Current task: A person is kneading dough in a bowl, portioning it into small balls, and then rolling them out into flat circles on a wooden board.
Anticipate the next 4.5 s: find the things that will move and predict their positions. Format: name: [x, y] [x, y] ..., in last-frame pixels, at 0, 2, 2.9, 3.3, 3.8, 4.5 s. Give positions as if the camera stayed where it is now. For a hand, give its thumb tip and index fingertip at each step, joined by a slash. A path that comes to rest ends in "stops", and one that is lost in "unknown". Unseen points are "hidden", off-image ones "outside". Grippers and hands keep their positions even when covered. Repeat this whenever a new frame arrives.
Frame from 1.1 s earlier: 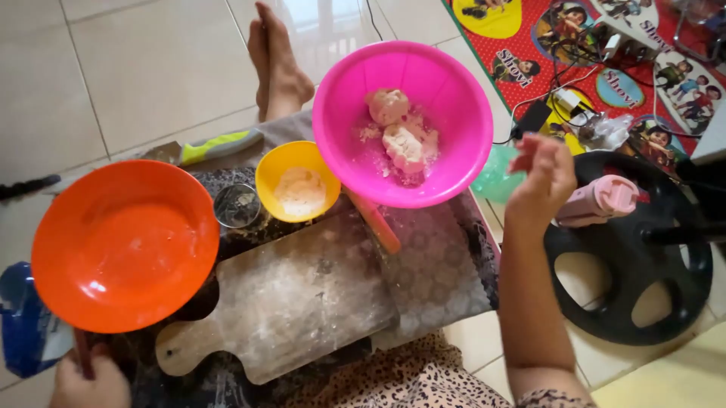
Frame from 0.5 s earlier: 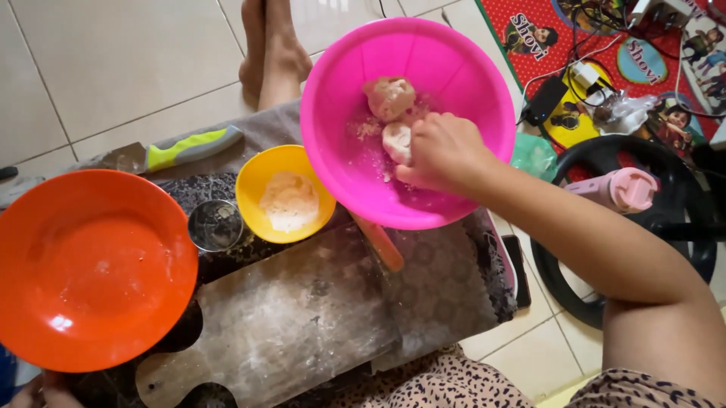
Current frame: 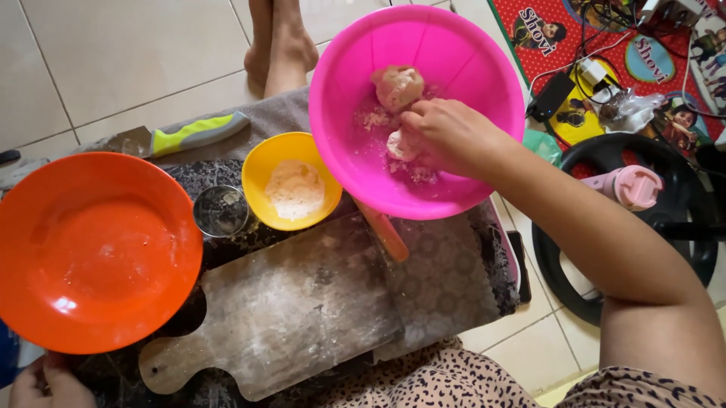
elongated dough piece: [402, 144] [415, 128] [421, 131] [412, 123] [368, 73] [366, 72]
large round dough lump: [398, 87] [398, 87] [398, 87] [398, 87] [398, 87] [406, 108]
right hand: [427, 149]/[413, 120] [421, 80]/[407, 118] [417, 92]/[436, 120] [433, 81]/[424, 87] [421, 100]/[408, 58] [419, 135]/[424, 105]

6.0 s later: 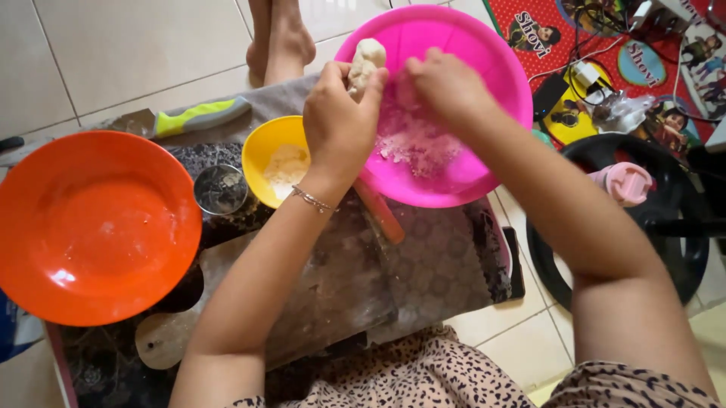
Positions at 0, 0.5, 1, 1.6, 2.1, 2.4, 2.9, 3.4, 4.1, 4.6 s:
elongated dough piece: [364, 67] [363, 69] [365, 72] [368, 74] [369, 73] [369, 73] [370, 73] [369, 73] [408, 88] [426, 112]
large round dough lump: [410, 91] [398, 107] [430, 66] [431, 86] [447, 83] [403, 114] [403, 114] [396, 123] [431, 132] [431, 132]
left hand: [380, 76]/[354, 75] [379, 78]/[354, 79] [381, 80]/[354, 79] [386, 83]/[358, 79] [385, 83]/[358, 78] [385, 83]/[361, 79] [385, 83]/[359, 79] [385, 82]/[361, 81] [410, 106]/[397, 79] [426, 131]/[423, 107]
right hand: [410, 94]/[422, 84] [408, 129]/[409, 113] [434, 88]/[448, 74] [437, 101]/[441, 75] [466, 79]/[454, 81] [429, 96]/[427, 87] [429, 89]/[432, 82] [409, 124]/[393, 76] [447, 123]/[438, 96] [432, 99]/[439, 100]

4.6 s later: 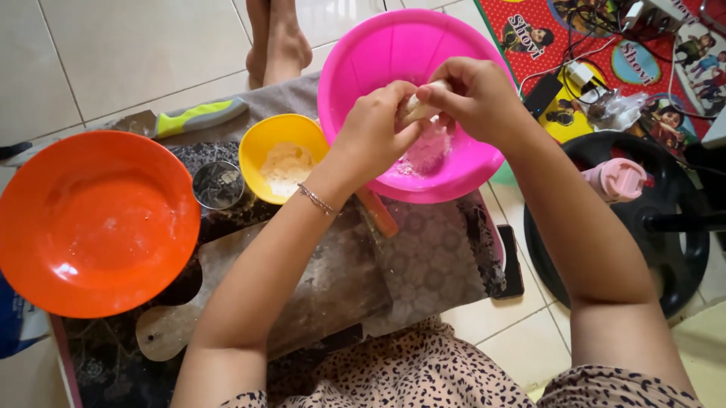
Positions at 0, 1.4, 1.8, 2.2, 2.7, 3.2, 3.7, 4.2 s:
elongated dough piece: [417, 105] hidden [403, 159] stops
small dough ball: hidden [458, 71] [368, 111] [217, 249] [266, 231] [327, 213] [338, 205] [436, 141]
left hand: [419, 124]/[415, 101] [424, 108]/[407, 95] [354, 73]/[394, 88] [144, 202]/[202, 249] [258, 221]/[250, 210] [158, 249]/[156, 227] [101, 264]/[115, 243] [274, 235]/[260, 225]
right hand: [424, 93]/[430, 94] [483, 56]/[458, 56] [373, 143]/[383, 97] [394, 150]/[414, 118] [272, 246]/[267, 202] [317, 190]/[303, 181] [326, 168]/[326, 202] [432, 124]/[415, 132]

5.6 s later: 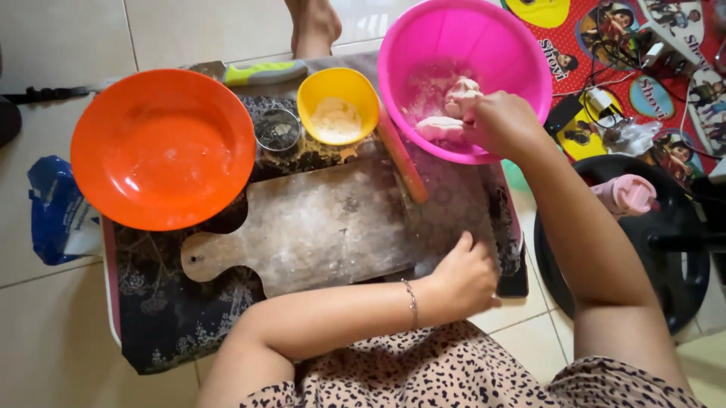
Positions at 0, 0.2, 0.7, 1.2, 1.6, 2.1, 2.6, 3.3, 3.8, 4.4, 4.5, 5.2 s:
elongated dough piece: [444, 127] [447, 123] [457, 90] [457, 88] [456, 112] [435, 117] stops
small dough ball: hidden hidden hidden hidden [504, 78] [358, 153] [355, 157] [382, 159] [358, 157] [370, 161] [352, 158] [375, 164]
left hand: [492, 299]/[482, 274] [490, 282]/[490, 254] [458, 98]/[457, 90] [451, 90]/[452, 79] [455, 86]/[445, 77] [290, 157]/[293, 145] [231, 155]/[242, 149] [224, 155]/[239, 145] [231, 155]/[247, 146] [232, 160]/[247, 150] [231, 161]/[248, 150] [235, 160]/[255, 150]
right hand: [467, 130]/[469, 129] [463, 128]/[474, 127] [465, 99]/[464, 89] [502, 62]/[500, 53] [509, 51]/[494, 46] [375, 109]/[363, 154] [348, 139]/[343, 148] [414, 105]/[399, 156] [349, 145]/[340, 146] [391, 112]/[373, 161] [369, 124]/[349, 148] [398, 112]/[388, 164]

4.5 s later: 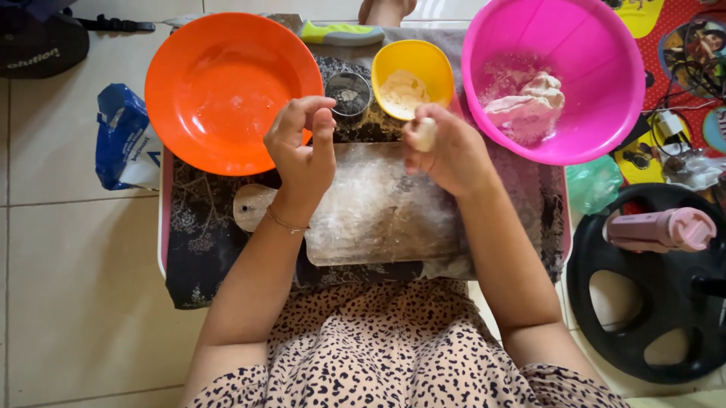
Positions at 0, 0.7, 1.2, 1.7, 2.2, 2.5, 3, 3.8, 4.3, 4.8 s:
small dough ball: [423, 134] [446, 144] [438, 126] [445, 141] [336, 129] [321, 143] [324, 138] [313, 123] [297, 137] [292, 137]
left hand: [323, 111]/[337, 103] [324, 111]/[340, 106] [325, 104]/[350, 107] [363, 124]/[366, 113] [345, 114]/[354, 118] [286, 90]/[310, 147] [312, 90]/[336, 109] [309, 90]/[326, 92] [265, 88]/[285, 134] [259, 90]/[280, 133]
right hand: [450, 101]/[422, 123] [483, 93]/[460, 146] [451, 105]/[417, 113] [490, 91]/[447, 139] [469, 97]/[404, 104] [470, 91]/[415, 102] [469, 92]/[419, 106] [471, 90]/[425, 103] [402, 104]/[400, 82] [403, 100]/[394, 97]

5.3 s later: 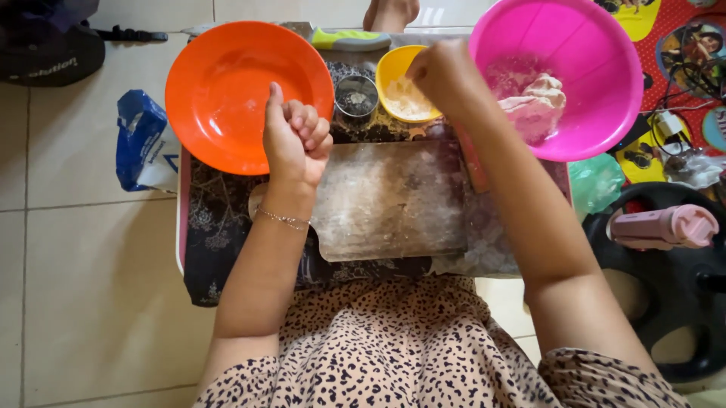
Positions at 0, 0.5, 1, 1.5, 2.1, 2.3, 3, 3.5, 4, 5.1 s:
small dough ball: [302, 129] [302, 131] [289, 125] [289, 125] [286, 121] [289, 121] [289, 123] [282, 118] [286, 119] [319, 98]
left hand: [270, 87]/[290, 128] [271, 90]/[289, 126] [257, 88]/[278, 123] [255, 85]/[277, 122] [251, 83]/[275, 119] [252, 85]/[276, 120] [253, 84]/[273, 122] [244, 84]/[268, 121] [251, 83]/[272, 118] [314, 91]/[314, 67]
right hand: [418, 74]/[409, 69] [412, 87]/[407, 82] [376, 174]/[364, 174] [437, 176]/[430, 176] [371, 226]/[391, 170] [334, 275]/[342, 202] [321, 243]/[344, 178] [381, 277]/[405, 208] [389, 213]/[418, 160] [374, 283]/[372, 224]

